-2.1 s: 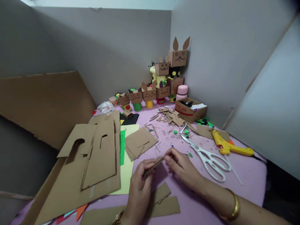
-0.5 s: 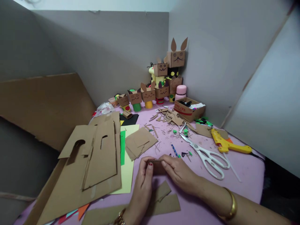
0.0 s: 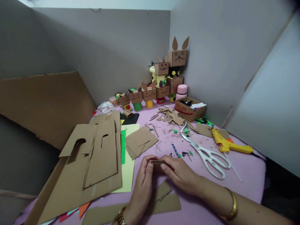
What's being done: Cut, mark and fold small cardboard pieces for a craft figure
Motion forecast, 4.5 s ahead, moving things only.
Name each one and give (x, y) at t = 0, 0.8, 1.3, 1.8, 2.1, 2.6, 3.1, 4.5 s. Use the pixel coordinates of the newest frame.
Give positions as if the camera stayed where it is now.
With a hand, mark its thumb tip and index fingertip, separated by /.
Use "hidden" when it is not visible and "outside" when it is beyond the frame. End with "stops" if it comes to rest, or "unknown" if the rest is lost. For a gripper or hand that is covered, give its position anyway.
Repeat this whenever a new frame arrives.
small cardboard square: (157, 166) (157, 162) (165, 148) (169, 144) (169, 161) (173, 185) (173, 183) (169, 174)
small cardboard square: (157, 166) (157, 162) (165, 148) (169, 144) (169, 161) (173, 185) (173, 183) (169, 174)
small cardboard square: (157, 166) (157, 162) (165, 148) (169, 144) (169, 161) (173, 185) (173, 183) (144, 193)
long cardboard strip: (124, 212) (124, 212) (124, 212) (101, 217) (99, 222) stops
left hand: (151, 162)/(157, 160) (153, 167)/(147, 151) (160, 175)/(158, 156) (148, 181)/(154, 177) (149, 166)/(152, 154) (169, 193)/(159, 171) (177, 195)/(157, 173) (141, 186)/(140, 176)
right hand: (162, 166)/(158, 168) (164, 163)/(165, 166) (170, 150)/(167, 148) (173, 145)/(171, 144) (176, 162)/(175, 165) (182, 187)/(182, 192) (182, 190)/(183, 196) (177, 170)/(180, 173)

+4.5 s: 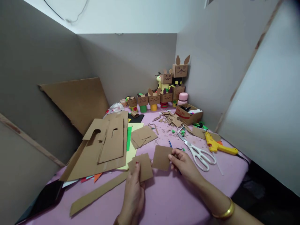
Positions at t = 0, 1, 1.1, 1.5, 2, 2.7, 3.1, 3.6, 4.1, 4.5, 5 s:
small cardboard square: (162, 157) (161, 161) (160, 160) (158, 165) (158, 166) (158, 170) (160, 170) (159, 166) (158, 169) (160, 174) (158, 174)
small cardboard square: (162, 157) (161, 161) (160, 160) (158, 165) (158, 166) (158, 170) (160, 171) (160, 167) (159, 169) (160, 174) (158, 174)
small cardboard square: (142, 167) (150, 169) (153, 169) (157, 166) (158, 166) (158, 169) (159, 167) (157, 162) (151, 160) (154, 159) (128, 156)
left hand: (140, 161)/(140, 157) (148, 165)/(147, 156) (151, 165)/(150, 158) (155, 165)/(149, 157) (156, 169)/(150, 158) (153, 165)/(157, 162) (157, 166)/(157, 161) (153, 166)/(150, 160) (150, 164)/(149, 158) (154, 166)/(150, 158) (126, 155)/(122, 156)
right hand: (168, 154)/(170, 159) (165, 158)/(165, 162) (165, 158)/(164, 163) (165, 160)/(165, 166) (165, 164)/(164, 168) (163, 163)/(165, 173) (162, 164)/(164, 166) (165, 159)/(163, 165) (165, 158)/(168, 163) (164, 160)/(168, 164) (164, 161)/(168, 166)

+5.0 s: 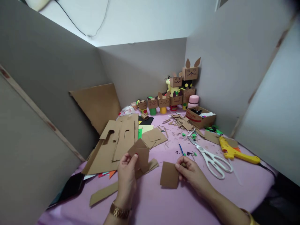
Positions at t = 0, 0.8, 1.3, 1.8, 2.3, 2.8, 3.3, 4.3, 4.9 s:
small cardboard square: (169, 175) (159, 161) (170, 166) (166, 167) (158, 164) (149, 161) (164, 163) (170, 167) (169, 168)
small cardboard square: (169, 175) (171, 171) (170, 171) (166, 167) (170, 157) (171, 155) (166, 162) (170, 167) (169, 168)
small cardboard square: (140, 155) (131, 154) stops
left hand: (139, 154)/(134, 155) (154, 162)/(154, 157) (166, 172)/(166, 162) (163, 166)/(163, 157) (155, 163)/(153, 157) (147, 163)/(143, 160) (159, 164)/(156, 163) (168, 171)/(167, 164) (166, 167)/(165, 161)
right hand: (175, 163)/(179, 168) (177, 162)/(180, 167) (177, 164)/(177, 166) (175, 162)/(173, 168) (177, 160)/(175, 164) (179, 158)/(176, 161) (176, 163)/(172, 164) (177, 166)/(174, 168) (176, 165)/(174, 168)

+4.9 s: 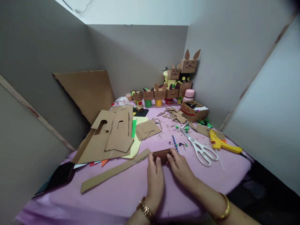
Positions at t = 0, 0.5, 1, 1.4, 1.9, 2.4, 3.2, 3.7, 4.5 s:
small cardboard square: (161, 157) (160, 157) (159, 157) (161, 156) (161, 156) (161, 156) (162, 147) (166, 149) (164, 146)
small cardboard square: (161, 157) (160, 157) (159, 157) (161, 156) (161, 156) (161, 156) (162, 147) (166, 150) (164, 147)
left hand: (159, 156)/(158, 151) (160, 157)/(158, 151) (164, 161)/(150, 151) (158, 159)/(162, 155) (157, 159)/(161, 158) (158, 158)/(162, 156) (153, 151)/(158, 153) (166, 157)/(162, 162) (161, 153)/(159, 150)
right hand: (168, 155)/(166, 158) (164, 154)/(162, 156) (163, 154)/(164, 159) (164, 152)/(166, 157) (162, 152)/(163, 157) (160, 151)/(167, 156) (164, 141)/(165, 148) (168, 141)/(166, 147) (168, 139)/(168, 147)

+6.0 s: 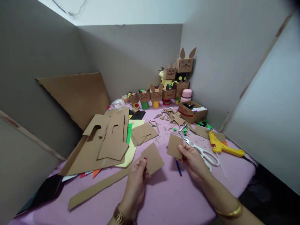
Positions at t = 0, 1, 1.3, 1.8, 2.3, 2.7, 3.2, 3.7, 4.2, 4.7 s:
small cardboard square: (152, 159) (144, 153) (154, 156) (156, 156) (160, 162) (161, 160) (163, 171) (163, 168) (157, 162) (155, 159)
small cardboard square: (175, 146) (160, 184) (162, 187) stops
left hand: (149, 158)/(150, 162) (145, 160)/(144, 158) (156, 161)/(153, 154) (155, 162)/(155, 164) (153, 170)/(156, 167) (155, 166)/(156, 169) (155, 165)/(157, 166) (157, 166)/(158, 170) (156, 165)/(156, 161) (153, 162)/(155, 157)
right hand: (177, 145)/(176, 150) (161, 180)/(155, 172) (162, 164)/(162, 170) (167, 157)/(167, 166) (168, 154)/(166, 156) (171, 153)/(168, 153) (167, 157)/(167, 160) (168, 154)/(169, 162) (166, 158)/(168, 162) (164, 162)/(168, 167)

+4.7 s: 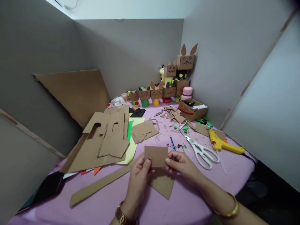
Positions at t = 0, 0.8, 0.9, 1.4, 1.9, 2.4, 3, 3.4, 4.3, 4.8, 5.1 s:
small cardboard square: (156, 156) (140, 149) (140, 149) (161, 157) (161, 159) (159, 156) (159, 159) stops
small cardboard square: (163, 184) (161, 185) (163, 187) (163, 161) (163, 160) (160, 157) (160, 159) (161, 159) (161, 162) stops
left hand: (154, 159)/(156, 154) (141, 154)/(138, 151) (141, 154)/(139, 150) (157, 164)/(162, 156) (160, 167)/(164, 156) (157, 162)/(159, 155) (158, 163)/(160, 159) (164, 168)/(151, 150) (169, 168)/(151, 150) (168, 166)/(156, 150) (166, 166)/(156, 150)
right hand: (165, 158)/(169, 164) (161, 189)/(162, 174) (162, 184)/(160, 170) (169, 158)/(168, 154) (168, 157)/(168, 154) (166, 168)/(164, 147) (166, 158)/(162, 160) (166, 158)/(163, 158) (165, 160)/(163, 161) (167, 145)/(165, 151) (162, 159)/(164, 165)

